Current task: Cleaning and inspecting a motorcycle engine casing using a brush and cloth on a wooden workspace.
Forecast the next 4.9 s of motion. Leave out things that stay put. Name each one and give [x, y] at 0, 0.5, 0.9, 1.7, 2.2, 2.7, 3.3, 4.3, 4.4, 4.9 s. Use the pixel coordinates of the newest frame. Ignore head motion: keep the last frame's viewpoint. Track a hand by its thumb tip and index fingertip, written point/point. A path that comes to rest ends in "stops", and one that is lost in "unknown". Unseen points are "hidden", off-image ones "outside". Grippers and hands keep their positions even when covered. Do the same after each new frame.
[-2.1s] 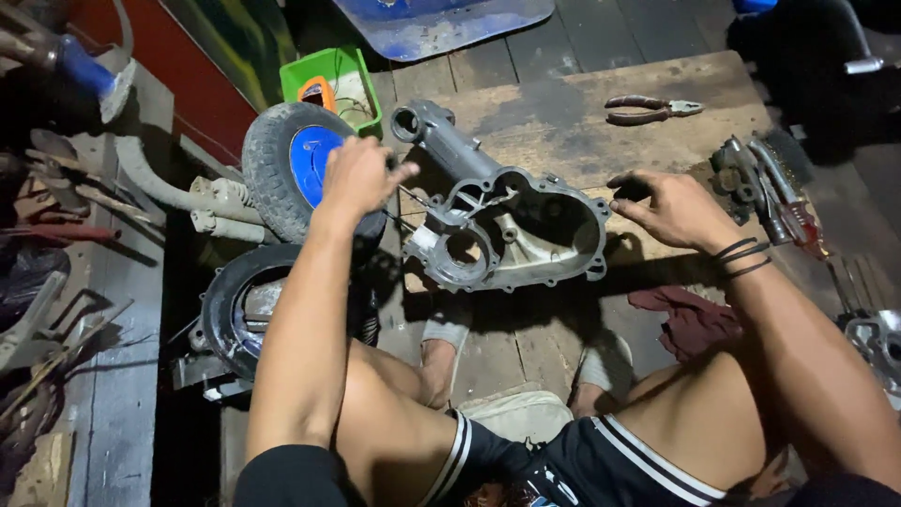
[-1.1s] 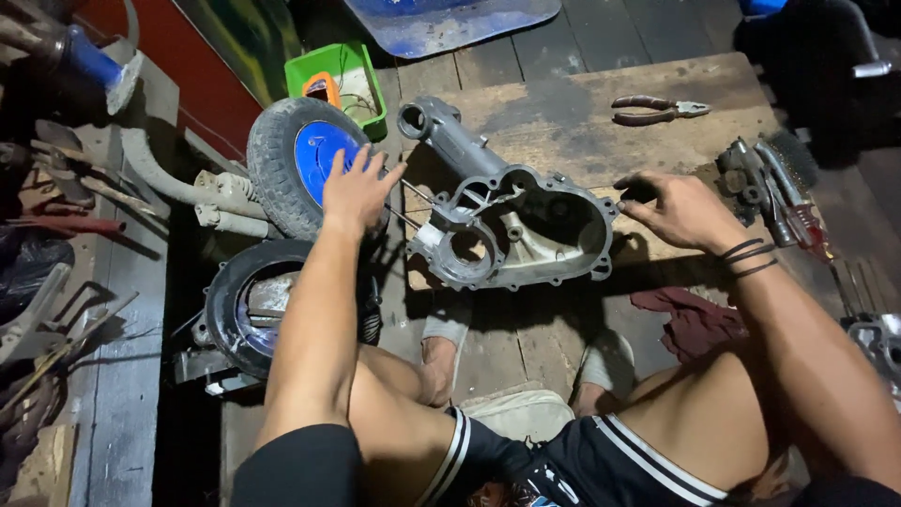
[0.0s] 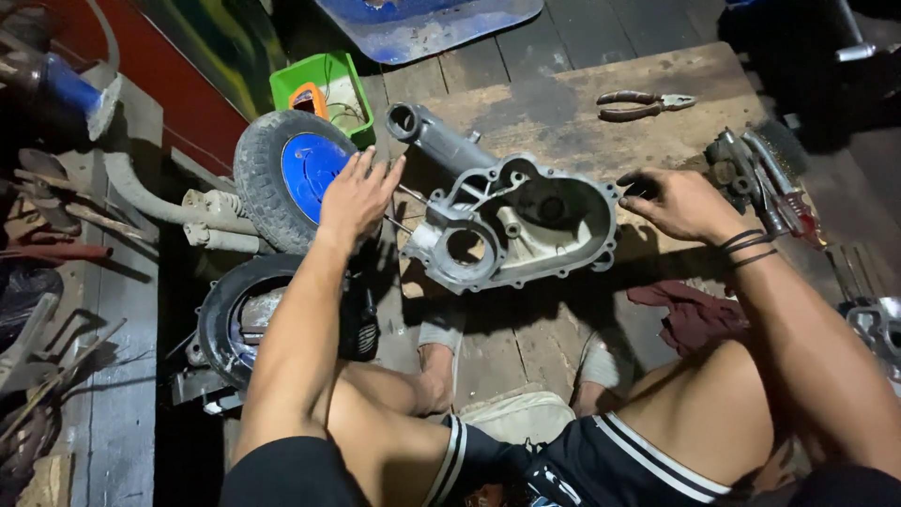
grey aluminium engine casing: [507, 218] [514, 198] [526, 171] [542, 142] [546, 143] [549, 139] [550, 140] [550, 134] stops
thin metal scraper tool: [757, 176] [757, 176] [757, 176] [757, 176] [757, 176] [757, 176] [757, 176] [757, 176] [798, 178] [677, 145]
left hand: [386, 187]/[400, 162] [388, 173]/[411, 147] [399, 135]/[427, 107] [411, 92]/[435, 67] [431, 103]/[439, 69] [434, 104]/[441, 68] [432, 98]/[439, 62] [435, 89]/[438, 62] stops
right hand: [629, 201]/[636, 190] [644, 199]/[651, 189] [642, 208]/[647, 184] [641, 230]/[645, 202] [638, 226]/[642, 202] [633, 224]/[641, 206] [746, 155]/[759, 156] [775, 195]/[793, 194] [802, 170]/[825, 172] [668, 139]/[684, 134]

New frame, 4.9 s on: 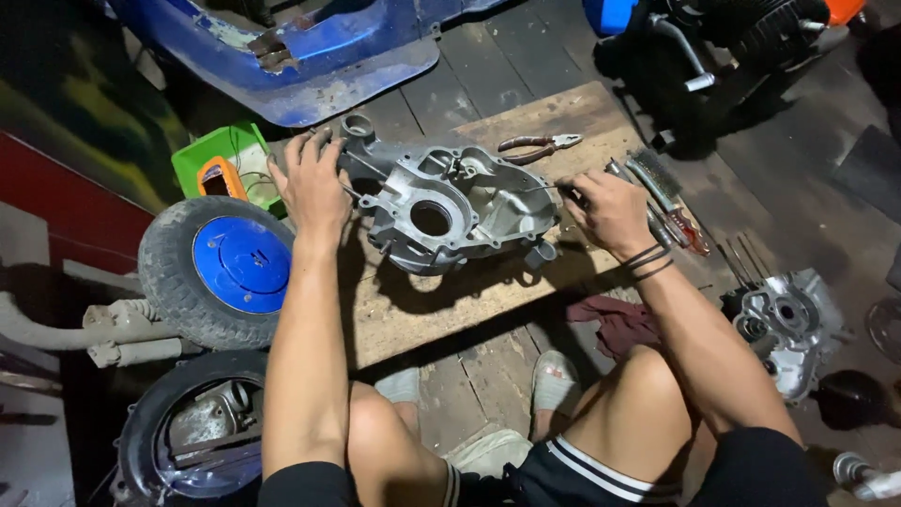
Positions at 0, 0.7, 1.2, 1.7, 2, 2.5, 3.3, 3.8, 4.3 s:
thin metal scraper tool: [572, 193] [560, 193] [568, 190] [557, 200] [558, 199] [563, 195] [681, 208] [681, 205] [696, 196]
right hand: [559, 197]/[571, 192] [557, 203]/[568, 192] [569, 202]/[578, 195] [557, 207]/[564, 198] [561, 208]/[564, 199] [562, 203]/[571, 196] [677, 218]/[692, 208] [672, 215]/[692, 205] [694, 204]/[721, 191]

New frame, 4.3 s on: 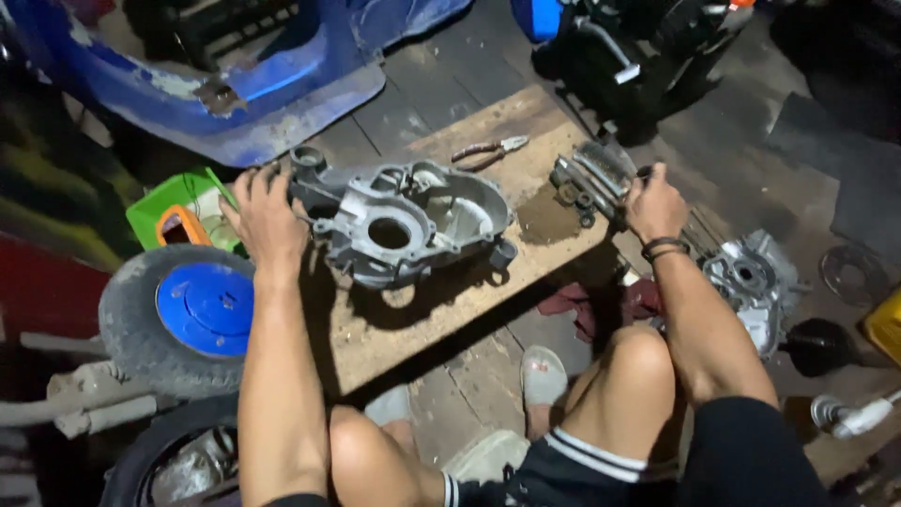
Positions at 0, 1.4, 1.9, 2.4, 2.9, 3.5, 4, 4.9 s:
grey aluminium engine casing: [414, 220] [403, 222] [399, 224] [399, 226] [406, 220] [384, 249] [376, 243] [383, 237]
thin metal scraper tool: [638, 176] hidden [591, 187] stops
left hand: [294, 202]/[287, 175] [292, 209]/[286, 178] [295, 198]/[284, 180] [314, 221]/[301, 181] [310, 211]/[307, 186] [310, 234]/[291, 231] [302, 248]/[290, 250] [302, 256]/[282, 216]
right hand: [636, 184]/[659, 168] [561, 179]/[578, 178] [459, 197]/[464, 178] [404, 301]/[386, 224] [400, 271]/[372, 249] [432, 267]/[402, 200] [410, 243]/[376, 181] [468, 183]/[473, 156]

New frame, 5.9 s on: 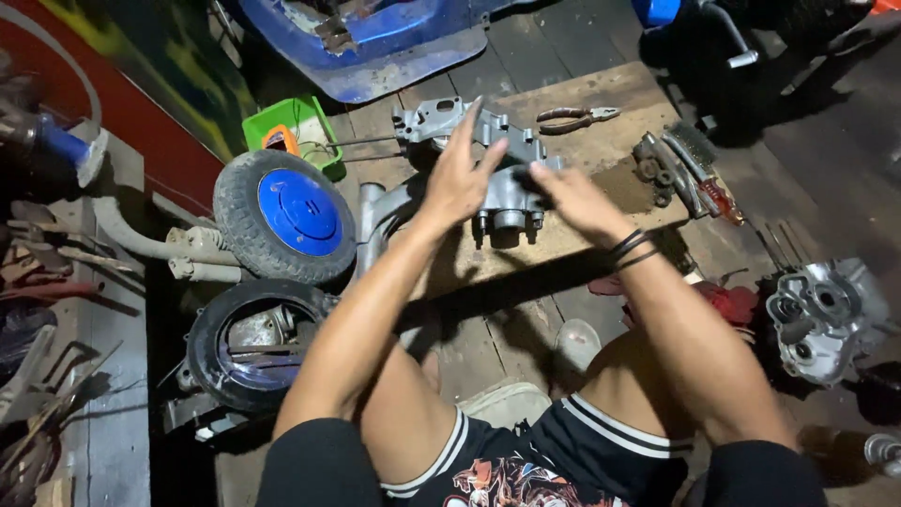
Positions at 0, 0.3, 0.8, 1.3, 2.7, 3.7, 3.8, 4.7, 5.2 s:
thin metal scraper tool: [679, 169] [679, 169] hidden hidden hidden [658, 153] [649, 161] [542, 212] [551, 199]
left hand: [511, 141]/[484, 98] [536, 126]/[509, 96] [584, 131]/[560, 92] [625, 196]/[630, 118] [509, 147]/[503, 113] [468, 130]/[452, 109] [469, 129]/[453, 107] [473, 144]/[457, 98] [457, 116]/[443, 77]
right hand: [508, 159]/[516, 182] [563, 118]/[510, 110] [705, 68]/[616, 50] [719, 62]/[658, 66] [694, 176]/[704, 173] [668, 153]/[671, 141] [641, 173]/[646, 163] [547, 223]/[549, 211] [550, 208]/[553, 200]

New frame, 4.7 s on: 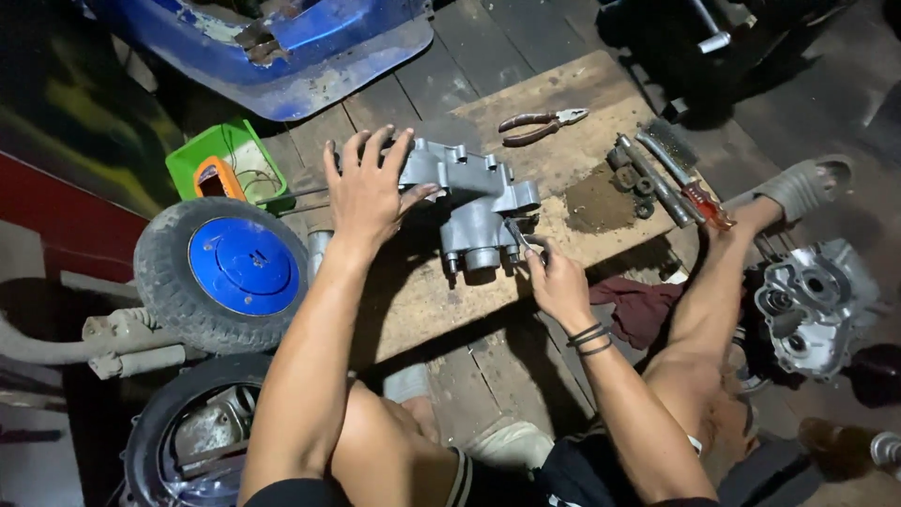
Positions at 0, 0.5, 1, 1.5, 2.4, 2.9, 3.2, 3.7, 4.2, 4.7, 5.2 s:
grey aluminium engine casing: [453, 200] [449, 179] [446, 182] [446, 183] [451, 196] stops
thin metal scraper tool: [522, 241] [531, 226] [518, 207] [519, 212] [522, 222] [520, 225] [520, 228] [522, 223] [523, 230] [518, 229] [510, 228]
left hand: [435, 185]/[408, 132] [412, 148]/[389, 104] [412, 151]/[390, 106] [417, 159]/[392, 112] [438, 187]/[411, 134] stops
right hand: [530, 255]/[530, 240] [531, 241]/[533, 229] [512, 214]/[521, 215] [513, 219]/[528, 226] [523, 232]/[537, 226] [520, 235]/[530, 238] [512, 234]/[524, 245] [524, 235]/[530, 235] [518, 240]/[523, 238] [513, 242]/[522, 242] [510, 240]/[517, 238]

